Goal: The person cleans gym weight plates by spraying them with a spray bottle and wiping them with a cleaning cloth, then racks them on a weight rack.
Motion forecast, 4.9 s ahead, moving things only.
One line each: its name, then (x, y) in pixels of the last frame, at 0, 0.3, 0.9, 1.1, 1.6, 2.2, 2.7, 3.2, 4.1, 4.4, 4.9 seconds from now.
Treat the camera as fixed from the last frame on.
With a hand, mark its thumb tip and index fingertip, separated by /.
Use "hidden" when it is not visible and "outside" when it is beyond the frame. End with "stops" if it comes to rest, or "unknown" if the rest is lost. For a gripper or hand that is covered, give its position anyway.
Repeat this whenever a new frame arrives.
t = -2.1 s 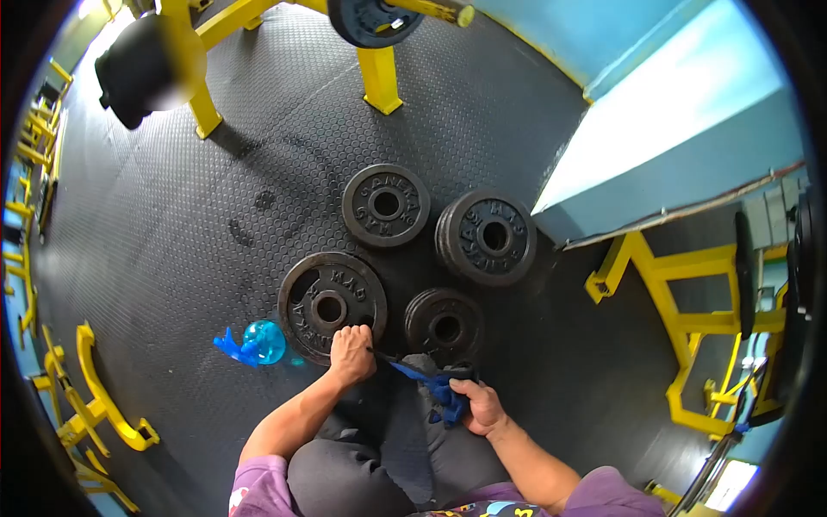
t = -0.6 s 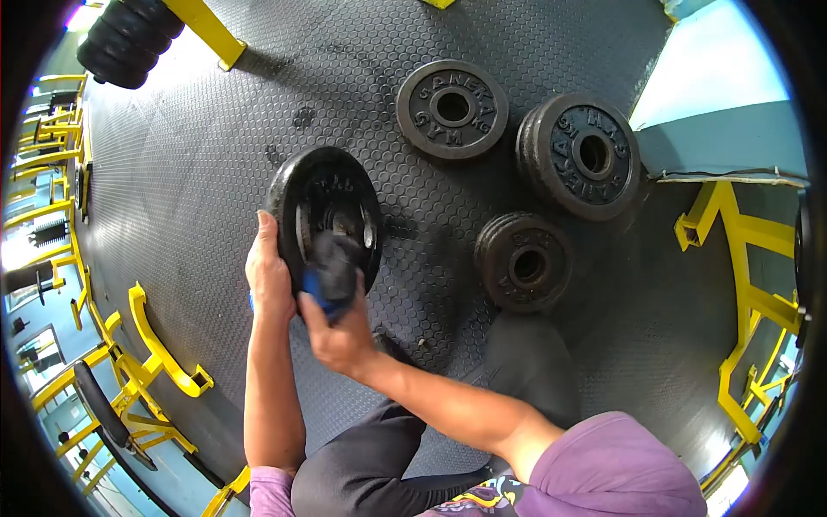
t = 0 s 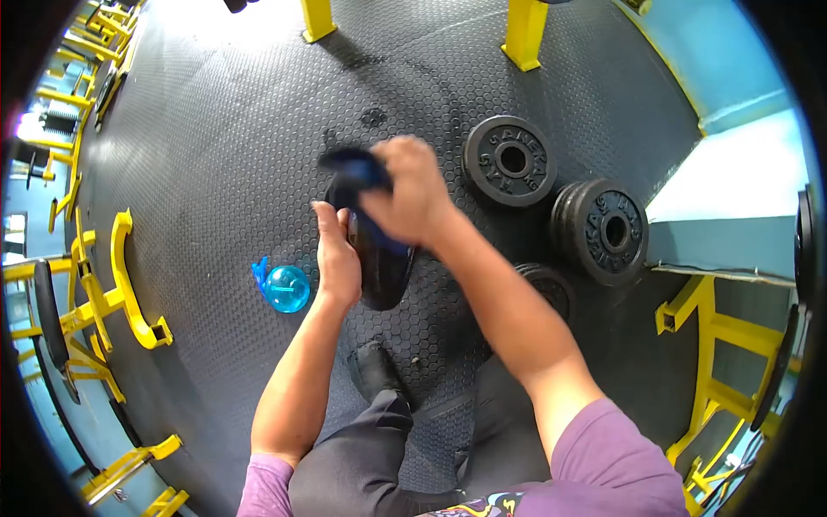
large black weight plate: (381, 256) (372, 230) (369, 216) (367, 234) (367, 244) (400, 201) (393, 201) (398, 217) (639, 12) outside outside
blue and gray cleaning cloth: (359, 178) (413, 172) (354, 260) (386, 321) (461, 258) stops
left hand: (307, 205)/(364, 200) (311, 219)/(357, 219) (286, 199)/(373, 203) (329, 211)/(363, 206) (368, 275)/(357, 245) (439, 281)/(419, 239) (418, 279)/(380, 253) (366, 221)/(357, 243) (536, 65)/(578, 57) (609, 22)/(625, 13) (609, 23)/(621, 24)
right hand: (366, 193)/(368, 167) (395, 148)/(392, 160) (366, 309)/(350, 290) (401, 314)/(391, 309) (415, 288)/(437, 240) (384, 227)/(439, 189) (403, 213)/(443, 172) (416, 221)/(457, 179) unknown

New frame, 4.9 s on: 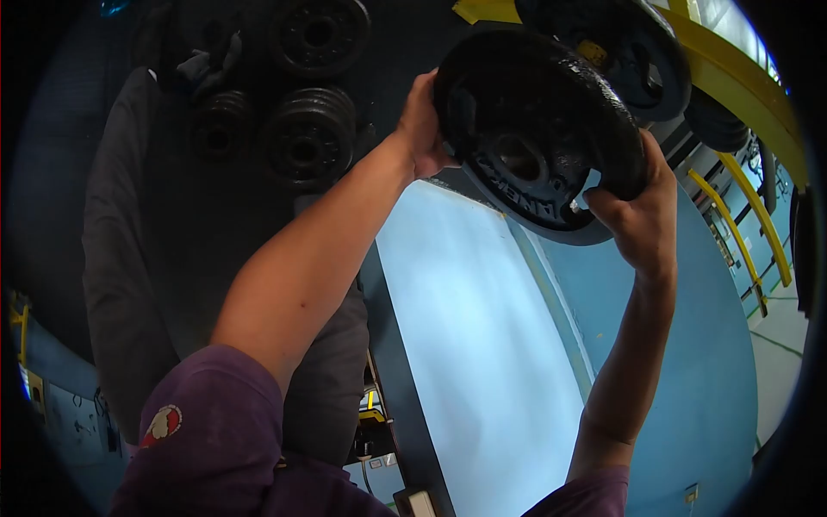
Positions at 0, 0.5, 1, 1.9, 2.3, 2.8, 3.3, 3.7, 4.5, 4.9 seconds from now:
large black weight plate: (538, 140) (532, 134) (543, 119) (591, 43) (584, 56) (584, 56) (584, 56) (584, 56) hidden hidden
blue spray bottle: (114, 6) (114, 6) (114, 6) (114, 6) (114, 6) outside (99, 27) (107, 91) (217, 229) (202, 202)
left hand: (440, 65)/(485, 85) (443, 83)/(484, 87) (450, 57)/(491, 61) outside (378, 8)/(360, 14) (74, 71)/(73, 69) unknown
right hand: (598, 196)/(601, 137) (590, 182)/(591, 120) (598, 179)/(609, 132) (632, 103)/(699, 104) (617, 154)/(675, 150) unknown

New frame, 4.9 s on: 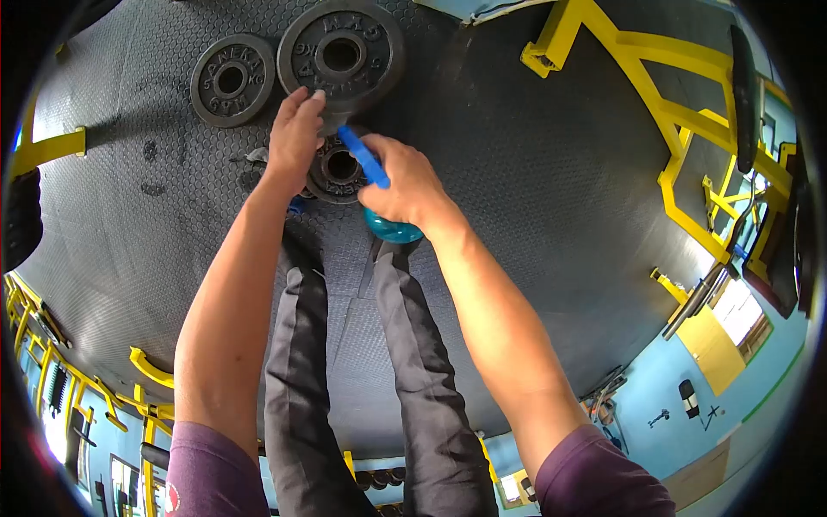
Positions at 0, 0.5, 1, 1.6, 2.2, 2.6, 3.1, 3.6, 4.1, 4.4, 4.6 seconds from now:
medium black weight plate: (340, 54) (340, 54) (340, 54) (340, 54) (340, 54) (340, 54) (340, 54) (338, 52) (237, 190) (186, 198) (157, 221)
blue and gray cleaning cloth: (258, 165) (271, 166) (331, 231) (381, 58) (310, 27) (357, 85) (371, 62) (441, 230) (254, 77) (239, 299) (210, 181)
blue spray bottle: (385, 204) (440, 100) (461, 117) stops
left hand: (325, 100)/(308, 95) (294, 182)/(275, 158) (322, 243)/(310, 215) (274, 92)/(273, 92) (243, 36)/(272, 42) (237, 63)/(260, 75) (316, 88)/(293, 56) (363, 99)/(350, 50) (193, 136)/(260, 140) (182, 198)/(205, 193) (152, 238)/(171, 236)
right hand: (368, 184)/(364, 143) (426, 99)/(472, 76) (454, 126)/(494, 112) (345, 76)/(368, 57) (294, 31)/outside (356, 118)/(348, 83) (396, 78)/(405, 72) (469, 238)/(457, 221) (279, 104)/(292, 62) (231, 298)/(218, 272) (158, 220)/(157, 222)

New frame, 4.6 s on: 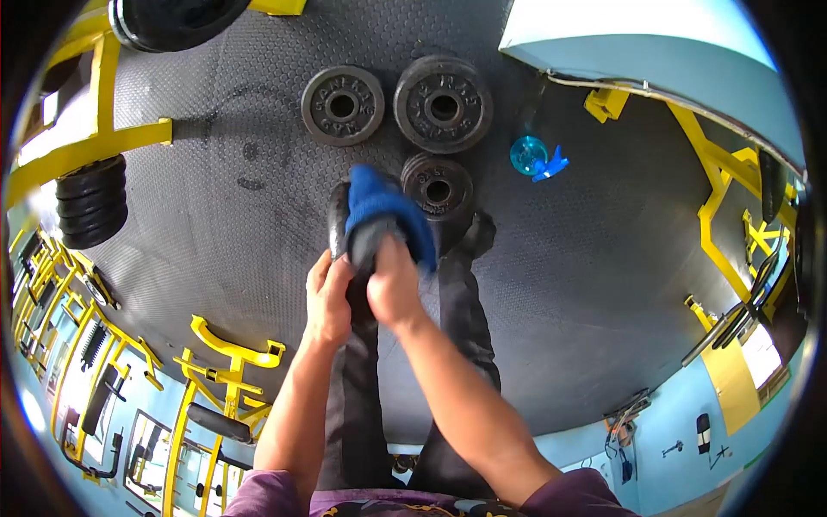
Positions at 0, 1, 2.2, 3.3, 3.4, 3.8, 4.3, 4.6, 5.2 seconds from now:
medium black weight plate: (346, 243) hidden outside outside outside outside outside outside outside
blue and gray cleaning cloth: (385, 220) hidden outside (225, 76) (231, 64) (222, 46) (188, 54) (189, 55) (220, 99)

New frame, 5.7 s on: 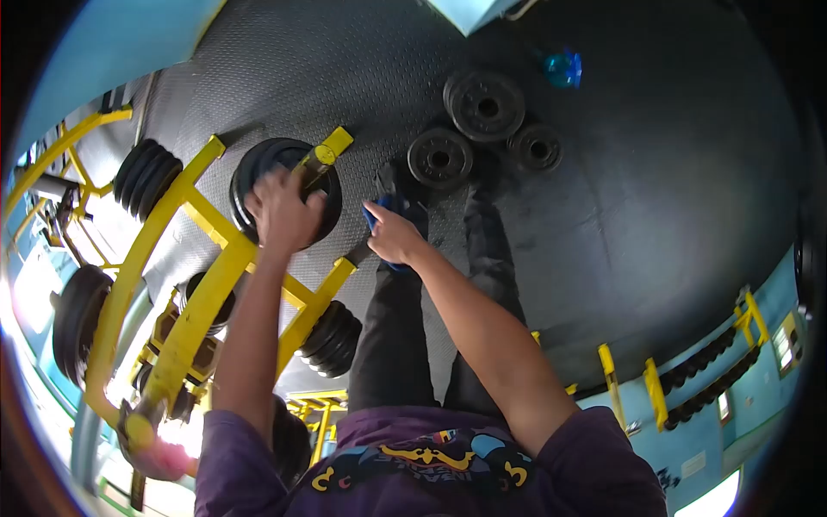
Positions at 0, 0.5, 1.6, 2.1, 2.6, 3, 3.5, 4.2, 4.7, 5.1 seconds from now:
blue and gray cleaning cloth: (398, 222) outside outside hidden (739, 434) (794, 275) (639, 171) (629, 165) (609, 184) (603, 184)
blue spray bottle: (561, 69) (561, 69) (561, 69) (561, 69) (561, 69) (561, 69) (561, 69) (559, 132) (532, 177) (535, 161)
left hand: (323, 200)/(303, 172) (440, 401)/(461, 386) unknown
right hand: (374, 244)/(364, 227) outside outside unknown

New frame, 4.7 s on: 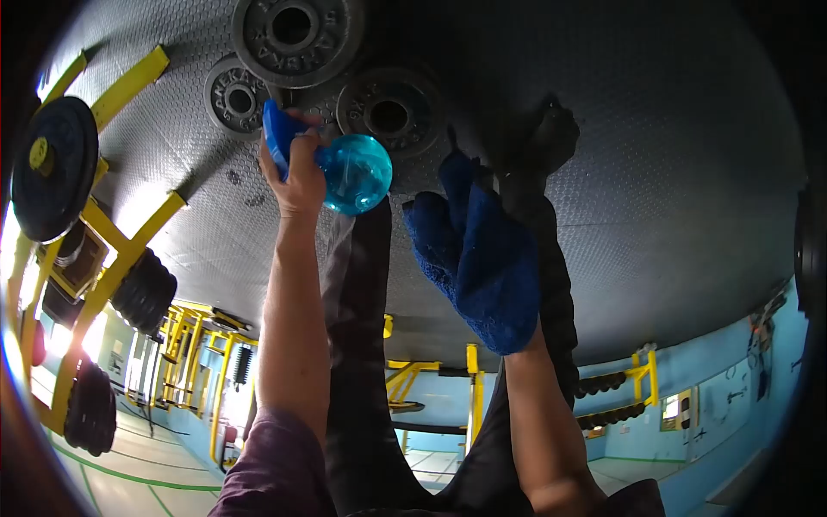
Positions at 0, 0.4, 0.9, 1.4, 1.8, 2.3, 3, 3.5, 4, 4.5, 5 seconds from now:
medium black weight plate: (295, 26) (295, 26) (295, 26) (295, 26) (295, 26) (295, 26) (295, 26) (295, 26) (289, 28) (150, 301) hidden
blue and gray cleaning cloth: (476, 256) (458, 251) (454, 255) (489, 249) (524, 228) (350, 77) (261, 50) (393, 60) (407, 193) (122, 418) hidden
blue spray bottle: (342, 168) (350, 143) (430, 114) (519, 27) stops
left hand: (312, 136)/(308, 120) (318, 114)/(304, 87) (417, 104)/(383, 57) (498, 49)/outside (460, 58)/outside (257, 59)/(282, 38) (202, 98)/(231, 70) (312, 77)/(270, 38) (322, 82)/(287, 42) (178, 405)/(173, 353) unknown
right hand: (445, 259)/(411, 244) (413, 263)/(407, 235) (405, 253)/(423, 208) (510, 208)/(454, 192) (579, 196)/(519, 138) (300, 126)/(318, 68) (266, 109)/(250, 102) (398, 28)/(388, 23) (411, 204)/(414, 141) (149, 442)/(101, 396) unknown

